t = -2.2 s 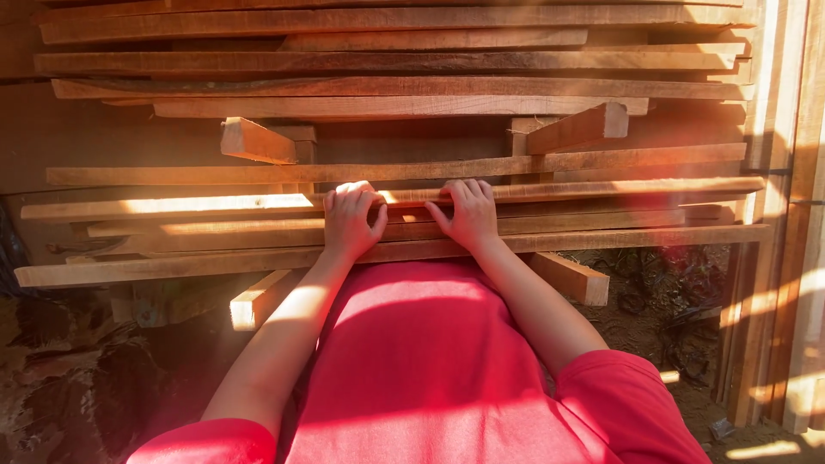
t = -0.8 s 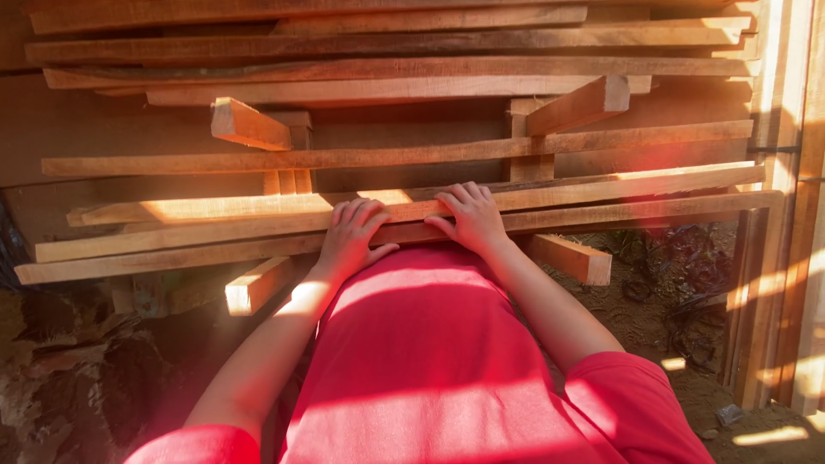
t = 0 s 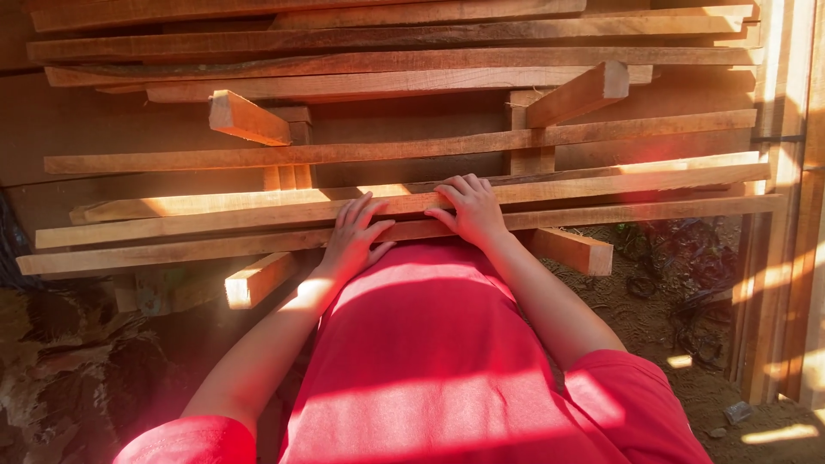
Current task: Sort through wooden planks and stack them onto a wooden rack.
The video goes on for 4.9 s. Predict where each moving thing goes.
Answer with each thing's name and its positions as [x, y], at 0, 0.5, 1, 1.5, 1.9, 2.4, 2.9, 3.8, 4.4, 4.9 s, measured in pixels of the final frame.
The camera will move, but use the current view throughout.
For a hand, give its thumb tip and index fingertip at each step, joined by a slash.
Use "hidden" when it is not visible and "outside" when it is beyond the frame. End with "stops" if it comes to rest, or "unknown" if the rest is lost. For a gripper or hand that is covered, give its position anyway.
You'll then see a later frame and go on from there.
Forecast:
long warped wooden plank: [400, 148] [400, 148] [400, 148] [400, 148] [397, 155] [396, 167] [390, 158] [407, 135] stops
shorter wooden plank: [384, 192] [384, 192] [384, 192] [384, 192] [384, 192] [384, 192] [384, 192] [393, 165] [399, 177] [389, 183]
left hand: [393, 243]/[391, 221] [389, 225]/[374, 202] [385, 222]/[374, 202] [379, 183]/[369, 195] [390, 177]/[364, 142] [387, 182]/[365, 153] [394, 177]/[370, 146] [387, 184]/[378, 159] [386, 186]/[385, 175] [388, 190]/[382, 178]
right hand: [428, 210]/[437, 189] [428, 216]/[436, 197] [428, 218]/[433, 197] [427, 180]/[434, 174] [419, 162]/[439, 150] [414, 167]/[438, 161] [419, 162]/[444, 154] [416, 174]/[428, 152] [430, 185]/[429, 167] [428, 187]/[429, 173]

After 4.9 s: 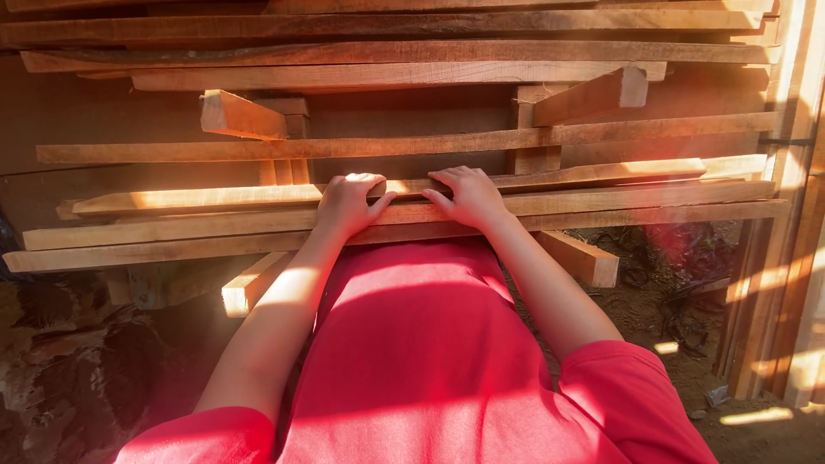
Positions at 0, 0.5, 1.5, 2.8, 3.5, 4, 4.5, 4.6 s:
long warped wooden plank: [406, 144] [406, 144] [408, 171] [404, 193] [397, 196] stops
left hand: [389, 194]/[382, 181] [381, 185]/[379, 183] [384, 181]/[373, 155] [393, 193]/[383, 184] [407, 201]/[392, 184] [405, 247]/[398, 177] [393, 239]/[394, 179] [392, 239]/[394, 179]
right hand: [430, 193]/[432, 178] [429, 189]/[430, 175] [418, 169]/[430, 164] [413, 200]/[421, 178] [424, 214]/[439, 176] [445, 245]/[429, 178] stops

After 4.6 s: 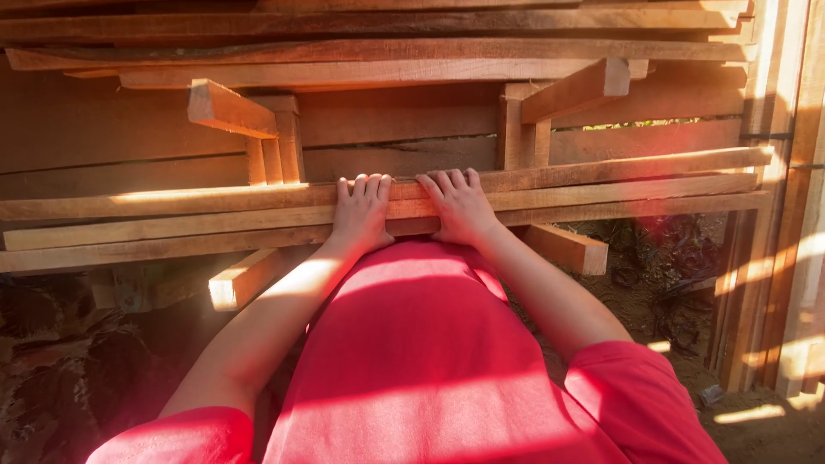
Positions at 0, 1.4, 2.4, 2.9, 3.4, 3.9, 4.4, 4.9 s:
long brown wooden plank: [387, 228] [387, 228] [366, 226] [365, 226] [365, 224] [399, 221] stops
left hand: [385, 236]/[387, 176] [363, 229]/[358, 237] [359, 203]/[363, 209] [351, 199]/[359, 207] [348, 198]/[357, 207] [443, 191]/[430, 163] [477, 200]/[454, 166] [481, 184]/[454, 166]
right hand: [438, 234]/[422, 173] [433, 235]/[420, 161] [430, 234]/[414, 169] [428, 232]/[411, 169] [427, 232]/[411, 166] [415, 235]/[423, 183] [627, 181]/[644, 157] [607, 216]/[618, 180]

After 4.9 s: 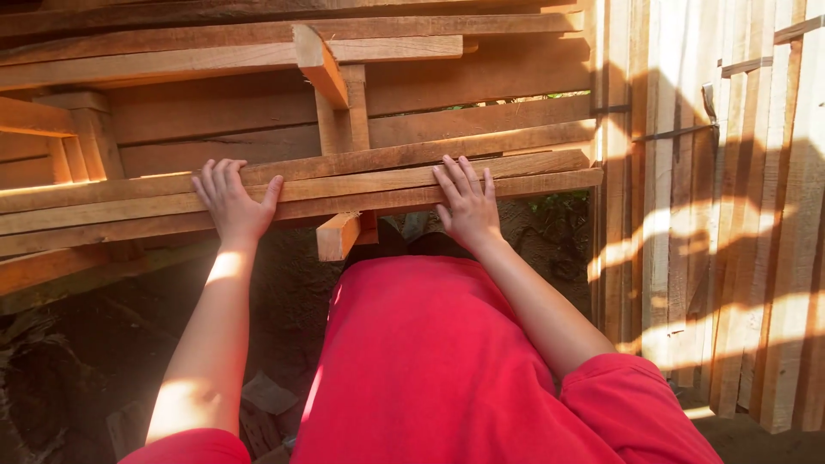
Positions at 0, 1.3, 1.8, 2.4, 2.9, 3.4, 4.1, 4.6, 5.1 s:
long pale wooden plank: [193, 202] [227, 190] [206, 198] [220, 194] [220, 194] [220, 194] [239, 195] [243, 186] [245, 177]
long brown wooden plank: [200, 222] [255, 201] [250, 206] [250, 206] [237, 211] [242, 214] [260, 211] [253, 204] [248, 196]
left hand: [283, 180]/[245, 164] [475, 201]/[480, 155] [472, 205]/[476, 165] [492, 190]/[473, 140] [476, 182]/[447, 135] [467, 205]/[469, 161] [462, 206]/[463, 165] stops
right hand: [439, 208]/[434, 169] [574, 161]/[578, 158] [551, 204]/[542, 207] [619, 158]/[588, 166] [581, 150]/[575, 155] [601, 141]/[579, 151] [632, 148]/[600, 152] [598, 135]/[568, 148] [614, 132]/[587, 138]

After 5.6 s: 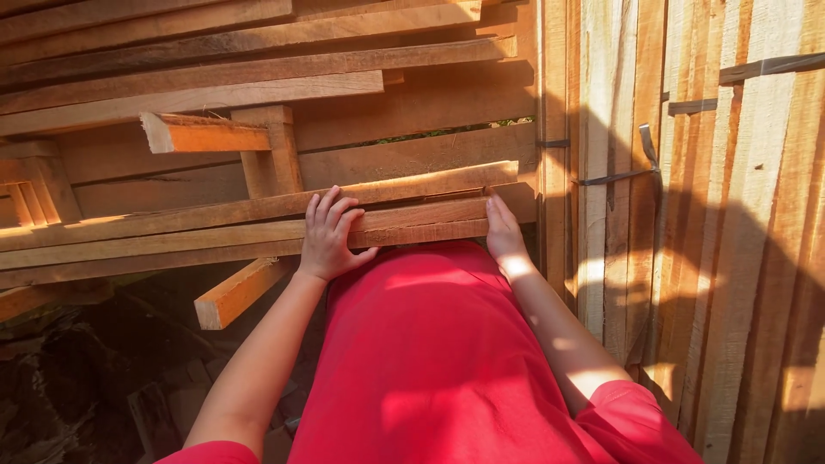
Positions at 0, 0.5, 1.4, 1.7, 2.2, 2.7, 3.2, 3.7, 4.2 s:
long warped wooden plank: [139, 223] [139, 223] [142, 228] [143, 223] [146, 226] [131, 220] [127, 225] [146, 251] [157, 261]
left hand: [375, 246]/[363, 210] [375, 246]/[363, 210] [377, 224]/[356, 188] [379, 200]/[360, 180] [378, 200]/[358, 181] [381, 204]/[367, 187] [370, 209]/[365, 203] [418, 232]/[401, 229] [419, 230]/[406, 223]
right hand: [492, 202]/[489, 189] [545, 170]/[532, 162] [526, 143]/[505, 144] [520, 138]/[496, 149] [524, 143]/[491, 151] [389, 175]/[390, 178] [365, 193]/[369, 194] [366, 204]/[357, 195] [348, 206]/[339, 188]

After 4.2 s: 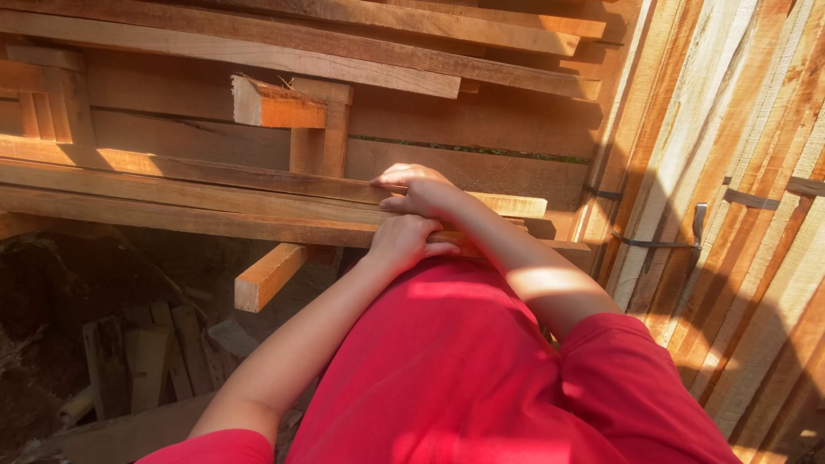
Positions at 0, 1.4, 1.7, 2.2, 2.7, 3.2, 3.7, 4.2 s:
left hand: [451, 250]/[436, 237] [453, 254]/[436, 237] [453, 254]/[435, 236] [437, 262]/[444, 235] [440, 254]/[445, 229] [430, 245]/[436, 213] [427, 247]/[431, 220] [421, 258]/[435, 221]
right hand: [383, 206]/[376, 183] [432, 204]/[433, 192] [449, 189]/[452, 184] [466, 208]/[463, 200] [466, 210]/[462, 200] [466, 207]/[461, 199] [464, 215]/[465, 199] [490, 230]/[496, 232]

